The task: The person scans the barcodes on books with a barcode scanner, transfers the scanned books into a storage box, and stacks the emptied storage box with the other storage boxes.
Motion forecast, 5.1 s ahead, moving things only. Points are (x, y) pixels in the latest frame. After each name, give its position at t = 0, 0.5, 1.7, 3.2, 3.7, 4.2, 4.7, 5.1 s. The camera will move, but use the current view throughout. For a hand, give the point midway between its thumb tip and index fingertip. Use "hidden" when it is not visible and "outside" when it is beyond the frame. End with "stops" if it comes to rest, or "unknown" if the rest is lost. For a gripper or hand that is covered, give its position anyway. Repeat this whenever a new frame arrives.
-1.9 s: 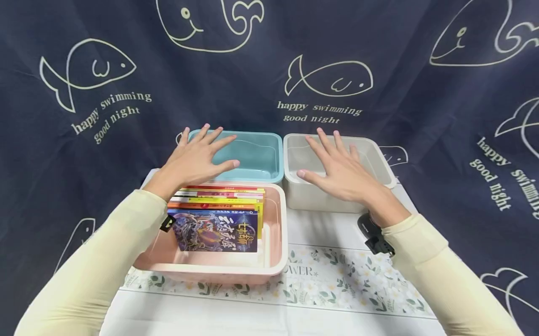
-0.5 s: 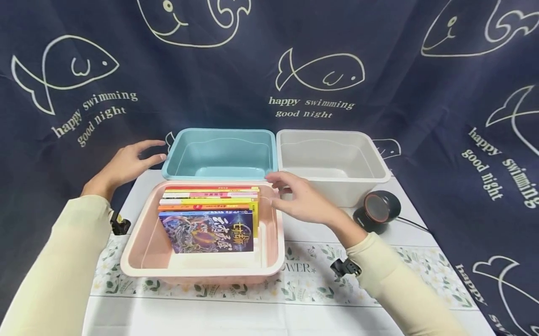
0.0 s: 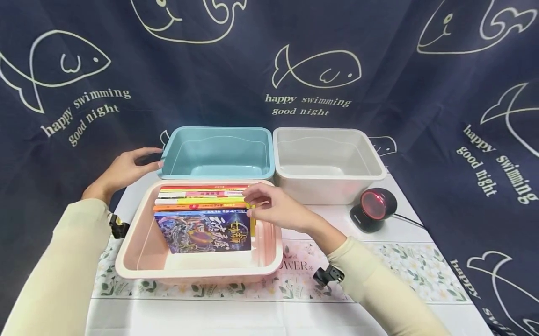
blue illustrated book: (204, 232) (204, 232) (205, 233) (204, 237) (207, 222) (228, 186) (290, 170) (336, 187)
right hand: (250, 206) (246, 210) (242, 215) (228, 221) (236, 205) (268, 173) (336, 165) (384, 186)

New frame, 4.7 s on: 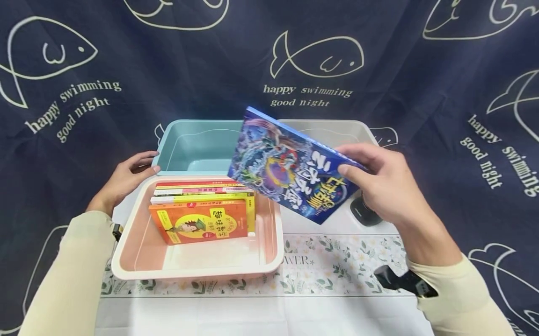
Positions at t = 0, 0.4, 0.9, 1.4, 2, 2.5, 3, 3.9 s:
blue illustrated book: (292, 166) (339, 182) (364, 211) (365, 235) (365, 228) (340, 176) (300, 135) (229, 122)
right hand: (340, 160) (389, 180) (404, 209) (399, 235) (400, 228) (386, 170) (342, 122) (263, 106)

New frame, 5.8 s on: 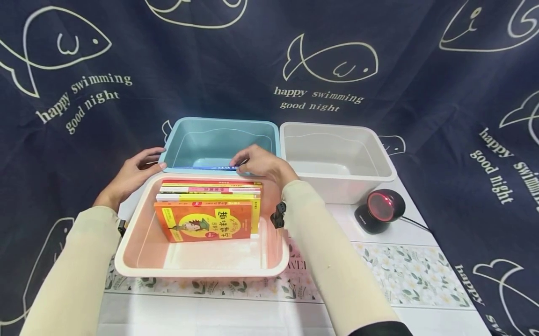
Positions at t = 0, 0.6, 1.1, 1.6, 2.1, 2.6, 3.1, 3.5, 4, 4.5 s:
right hand: (238, 169) (239, 168) (241, 160) (249, 185) (251, 202) (246, 205) (231, 211) (226, 215) stops

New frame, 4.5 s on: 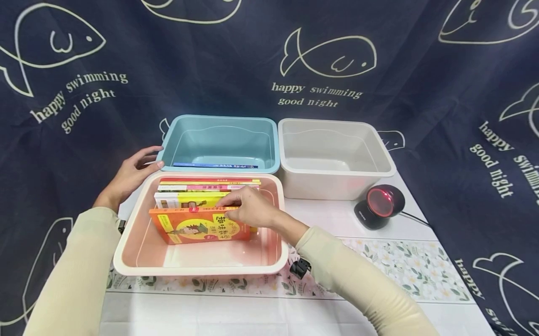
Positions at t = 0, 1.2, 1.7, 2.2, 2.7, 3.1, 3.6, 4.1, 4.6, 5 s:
orange book with yellow circle: (202, 226) (218, 193) (258, 162) (315, 174) (346, 195) (363, 222) (364, 238) (362, 237) (363, 210) (347, 166)
right hand: (224, 212) (250, 175) (297, 151) (355, 168) (393, 190) (400, 217) (398, 235) (398, 234) (404, 207) (395, 156)

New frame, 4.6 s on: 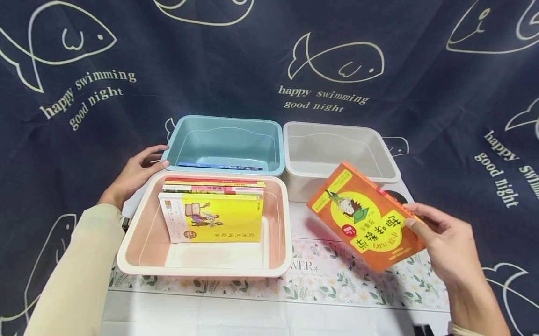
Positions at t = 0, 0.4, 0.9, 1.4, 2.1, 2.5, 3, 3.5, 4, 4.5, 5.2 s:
orange book with yellow circle: (367, 216) (354, 172) (305, 127) (262, 114) (234, 131) (223, 146) (216, 157) (219, 161) (221, 160) (237, 160) (237, 160)
right hand: (408, 214) (402, 163) (350, 115) (298, 97) (260, 115) (246, 135) (238, 155) (240, 166) (240, 162) (243, 154) (259, 194)

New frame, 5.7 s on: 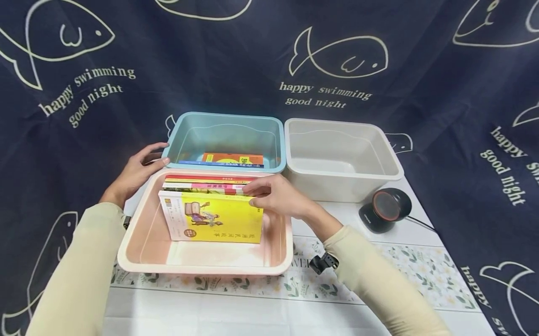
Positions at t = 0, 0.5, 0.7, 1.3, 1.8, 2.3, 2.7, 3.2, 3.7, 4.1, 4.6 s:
yellow and white book: (212, 217) (212, 219) (210, 221) (211, 220) (213, 222) (219, 197) (242, 165) (308, 158) (365, 194) (379, 226) (383, 244)
right hand: (251, 198) (241, 201) (237, 203) (235, 204) (236, 199) (251, 176) (287, 145) (359, 145) (421, 189) (428, 224) (426, 245)

